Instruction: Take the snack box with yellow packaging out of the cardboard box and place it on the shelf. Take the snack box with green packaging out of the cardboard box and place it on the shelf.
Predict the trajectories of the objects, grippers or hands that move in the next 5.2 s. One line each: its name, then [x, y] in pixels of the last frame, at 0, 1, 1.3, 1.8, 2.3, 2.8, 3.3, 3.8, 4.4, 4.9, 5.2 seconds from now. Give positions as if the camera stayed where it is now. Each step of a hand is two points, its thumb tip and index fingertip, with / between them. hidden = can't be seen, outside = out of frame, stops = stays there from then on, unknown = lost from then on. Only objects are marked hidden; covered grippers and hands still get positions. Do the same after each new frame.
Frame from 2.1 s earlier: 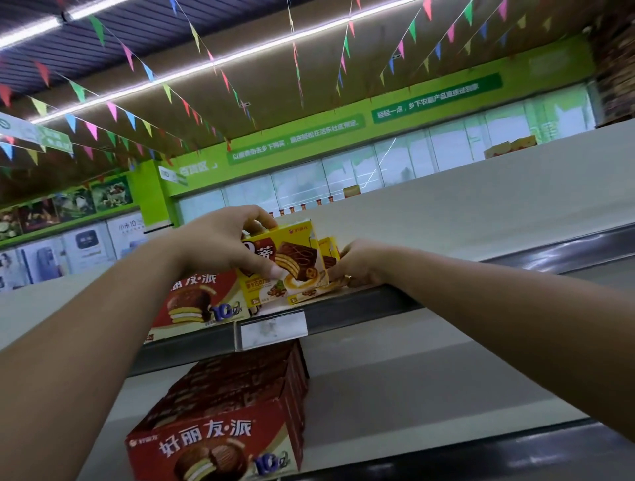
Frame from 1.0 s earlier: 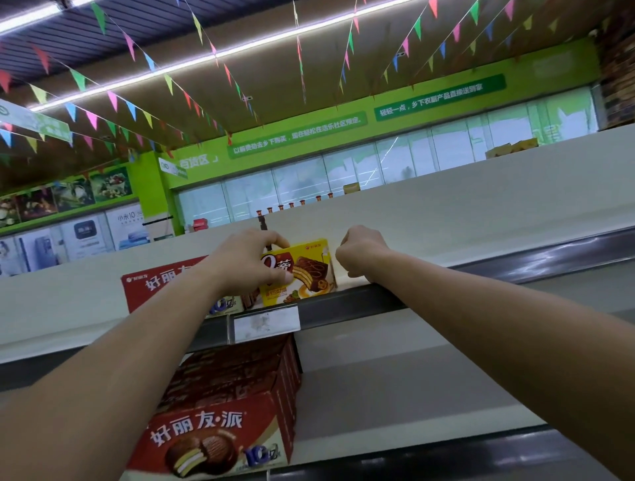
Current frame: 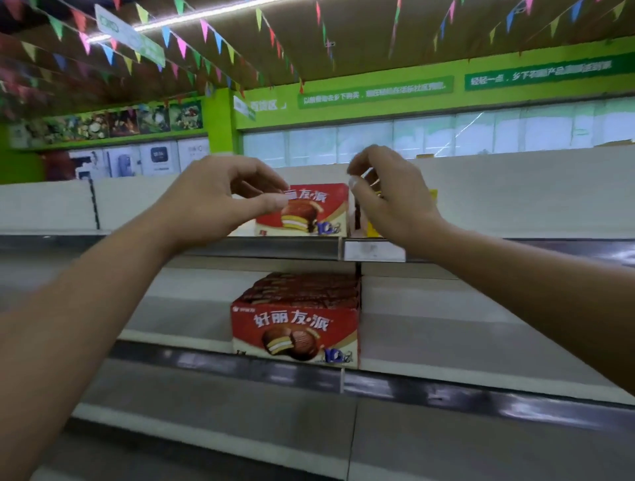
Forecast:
left hand: [286, 201]/[288, 191] outside outside unknown
right hand: [355, 176]/[351, 173] outside outside outside outside outside outside outside outside outside outside

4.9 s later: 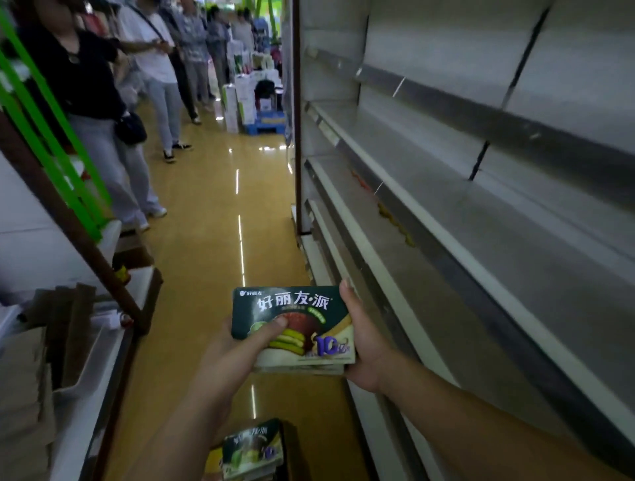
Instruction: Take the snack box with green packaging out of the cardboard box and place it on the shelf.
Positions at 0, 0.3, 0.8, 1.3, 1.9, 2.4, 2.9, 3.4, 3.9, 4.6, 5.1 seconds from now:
stack of green matcha pie boxes: [294, 327] [308, 283] [366, 184] hidden hidden hidden hidden hidden hidden hidden hidden
left hand: [285, 322]/[267, 310] [295, 275]/[287, 268] [345, 153]/[332, 176] unknown
right hand: [338, 283]/[304, 311] [368, 224]/[320, 265] unknown

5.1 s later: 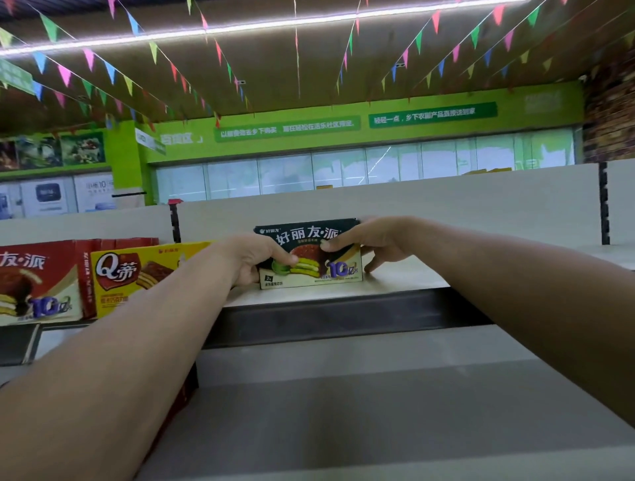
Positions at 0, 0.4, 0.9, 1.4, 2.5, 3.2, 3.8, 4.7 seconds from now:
left hand: [295, 271]/[295, 261] [296, 263]/[281, 249] [271, 184]/[230, 157] [1, 231]/[21, 201] unknown
right hand: [317, 253]/[328, 245] [315, 249]/[331, 244] [258, 181]/[297, 159] [54, 272]/[98, 217] unknown

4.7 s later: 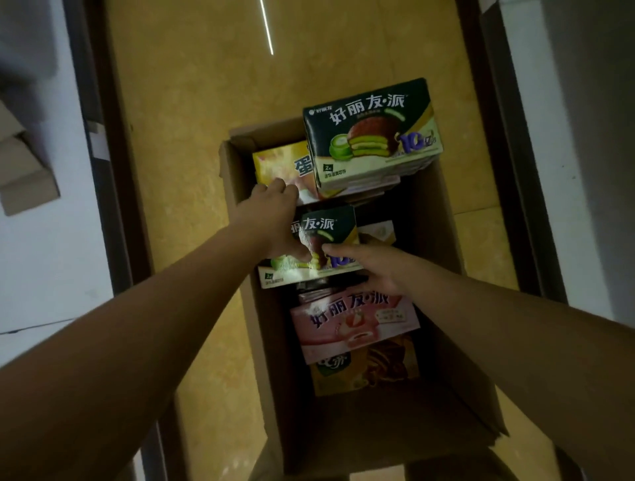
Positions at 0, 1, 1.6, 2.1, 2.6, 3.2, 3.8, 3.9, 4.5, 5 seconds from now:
stack of green matcha pie boxes: [309, 247] [310, 262] [344, 256] [350, 261] [396, 269] hidden hidden hidden hidden hidden
left hand: [309, 262]/[291, 203] [308, 279]/[301, 215] [342, 252]/[318, 216] [343, 252]/[324, 234] [424, 264]/[374, 247] unknown
right hand: [314, 247]/[330, 241] [325, 259]/[316, 252] [366, 262]/[363, 261] [377, 268]/[371, 268] [458, 276]/[407, 241] unknown

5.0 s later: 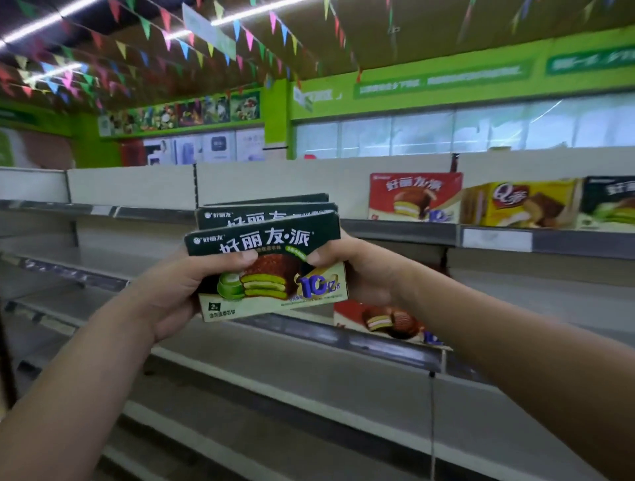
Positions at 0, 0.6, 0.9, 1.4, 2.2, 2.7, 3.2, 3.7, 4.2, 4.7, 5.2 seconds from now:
stack of green matcha pie boxes: [268, 265] [478, 170] [604, 152] outside outside outside outside outside outside outside hidden
left hand: [258, 277]/[262, 249] [483, 165]/[449, 159] [624, 147]/[562, 151] outside outside outside outside/[631, 146] outside/[610, 144] [524, 193]/[501, 186] [301, 324]/[295, 307] [117, 462]/[118, 438]
right hand: [308, 271]/[287, 238] [520, 184]/[477, 178] [634, 164]/[588, 165] outside outside outside outside outside [554, 207]/[553, 165] [339, 346]/[336, 302] outside/[161, 426]

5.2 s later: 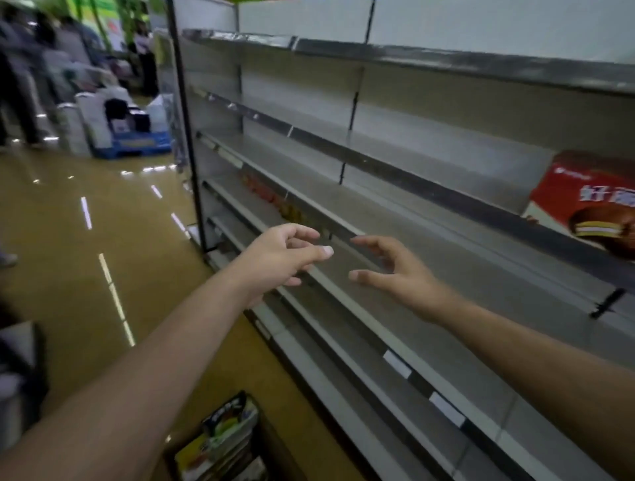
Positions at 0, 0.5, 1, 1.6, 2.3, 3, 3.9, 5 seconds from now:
stack of green matcha pie boxes: [228, 417] [228, 417] [228, 417] [230, 419] [226, 420] [225, 406] [238, 312] [515, 89]
left hand: [332, 248]/[324, 234] [246, 320]/[234, 316] [228, 400]/[221, 407] [219, 428]/[192, 448] [227, 417]/[220, 432] [226, 408]/[215, 418] [233, 311]/[218, 308] [543, 88]/[455, 97]
right hand: [347, 275]/[349, 240] [271, 327]/[270, 305] [262, 377]/[272, 377] [237, 412]/[254, 403] [230, 415]/[239, 418] [231, 399]/[239, 400] [248, 311]/[251, 310] [535, 133]/[542, 111]

